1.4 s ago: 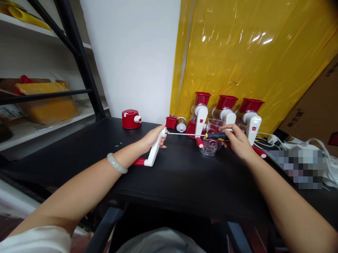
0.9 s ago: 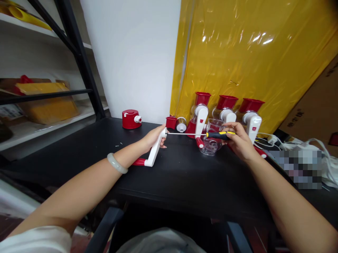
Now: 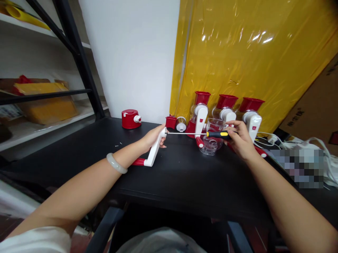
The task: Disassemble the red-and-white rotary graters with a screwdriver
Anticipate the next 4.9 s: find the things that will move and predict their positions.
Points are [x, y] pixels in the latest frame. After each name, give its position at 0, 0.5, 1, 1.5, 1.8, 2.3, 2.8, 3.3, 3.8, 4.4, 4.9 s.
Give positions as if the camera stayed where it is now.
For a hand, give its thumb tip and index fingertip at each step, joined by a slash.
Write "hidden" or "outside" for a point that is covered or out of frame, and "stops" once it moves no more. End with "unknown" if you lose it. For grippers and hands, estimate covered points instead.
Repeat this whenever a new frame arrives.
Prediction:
right hand: [227, 130]/[227, 125] [227, 134]/[227, 125] [224, 129]/[223, 128] [225, 134]/[229, 123] [227, 132]/[227, 124] [225, 129]/[224, 127] [227, 132]/[230, 122] [228, 135]/[233, 123] [226, 130]/[225, 127] [233, 127]/[224, 128] [225, 131]/[226, 125]

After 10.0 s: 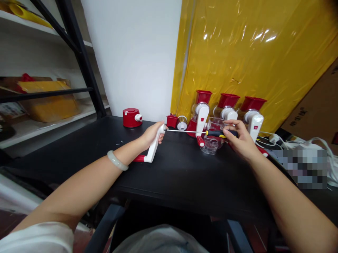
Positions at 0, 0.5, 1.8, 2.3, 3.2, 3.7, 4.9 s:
right hand: [223, 131]/[225, 124] [226, 134]/[230, 120] [226, 129]/[224, 127] [225, 132]/[229, 122] [225, 133]/[227, 123] [225, 131]/[231, 120] [232, 124]/[233, 123]

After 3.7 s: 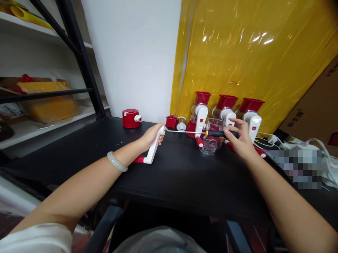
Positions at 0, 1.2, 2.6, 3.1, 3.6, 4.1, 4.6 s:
black-and-yellow screwdriver: [209, 133] [212, 132] [212, 140] [214, 140] [214, 141] [204, 144] [194, 149]
white crank handle with red grip: [153, 148] [155, 149] [154, 157] [150, 162] stops
left hand: [164, 124]/[167, 130] [169, 125]/[170, 133] [177, 146]/[175, 143] [175, 155]/[174, 154] [175, 156]/[174, 156] stops
right hand: [224, 132]/[230, 121] [231, 125]/[232, 124] [227, 129]/[228, 125] [228, 128]/[229, 125] [230, 129]/[231, 126] [215, 144]/[213, 141] [200, 159]/[197, 154]

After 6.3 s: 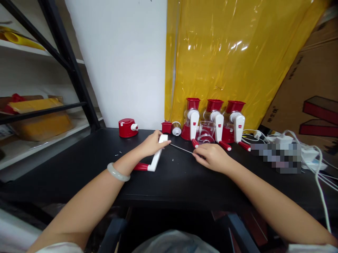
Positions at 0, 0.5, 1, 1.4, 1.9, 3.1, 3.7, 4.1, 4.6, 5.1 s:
black-and-yellow screwdriver: [192, 153] hidden hidden hidden hidden [187, 147] stops
white crank handle with red grip: [157, 155] [163, 143] [163, 138] [166, 139] [165, 140] [168, 142] [159, 141] [155, 155] [153, 159] [153, 160]
white tapered crank cover plate: hidden hidden hidden hidden hidden hidden [180, 128] [182, 127] [177, 134] [174, 142]
left hand: [171, 141]/[164, 138] [168, 141]/[166, 127] [170, 145]/[167, 129] [173, 146]/[170, 132] [173, 149]/[170, 131] [176, 154]/[174, 134] [162, 129]/[159, 122] [167, 136]/[163, 138] [164, 143]/[160, 146] [160, 154]/[155, 149]
right hand: [196, 155]/[196, 156] [173, 139]/[171, 143] [165, 136]/[167, 142] [167, 138]/[167, 143] [168, 137]/[169, 144] [174, 139]/[174, 149] [186, 123]/[185, 131] [187, 121]/[186, 129] [179, 126]/[180, 135] [170, 140]/[171, 145]

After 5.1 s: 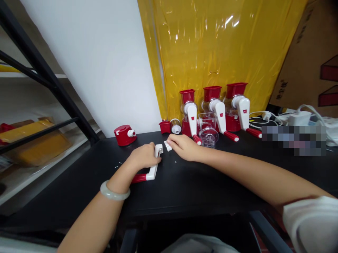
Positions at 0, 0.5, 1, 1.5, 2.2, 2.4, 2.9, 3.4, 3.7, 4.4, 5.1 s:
white crank handle with red grip: [154, 166] [152, 157] [158, 143] [162, 145] [164, 148] [164, 148] [163, 150] stops
white tapered crank cover plate: [168, 145] [165, 160] [166, 163] stops
left hand: [160, 158]/[154, 153] [158, 149]/[157, 146] [161, 146]/[161, 139] [167, 147]/[166, 135] [171, 150]/[169, 137] stops
right hand: [167, 142]/[170, 147] [163, 164]/[166, 164] [167, 148]/[163, 145] [170, 144]/[168, 142] [169, 147]/[170, 146] stops

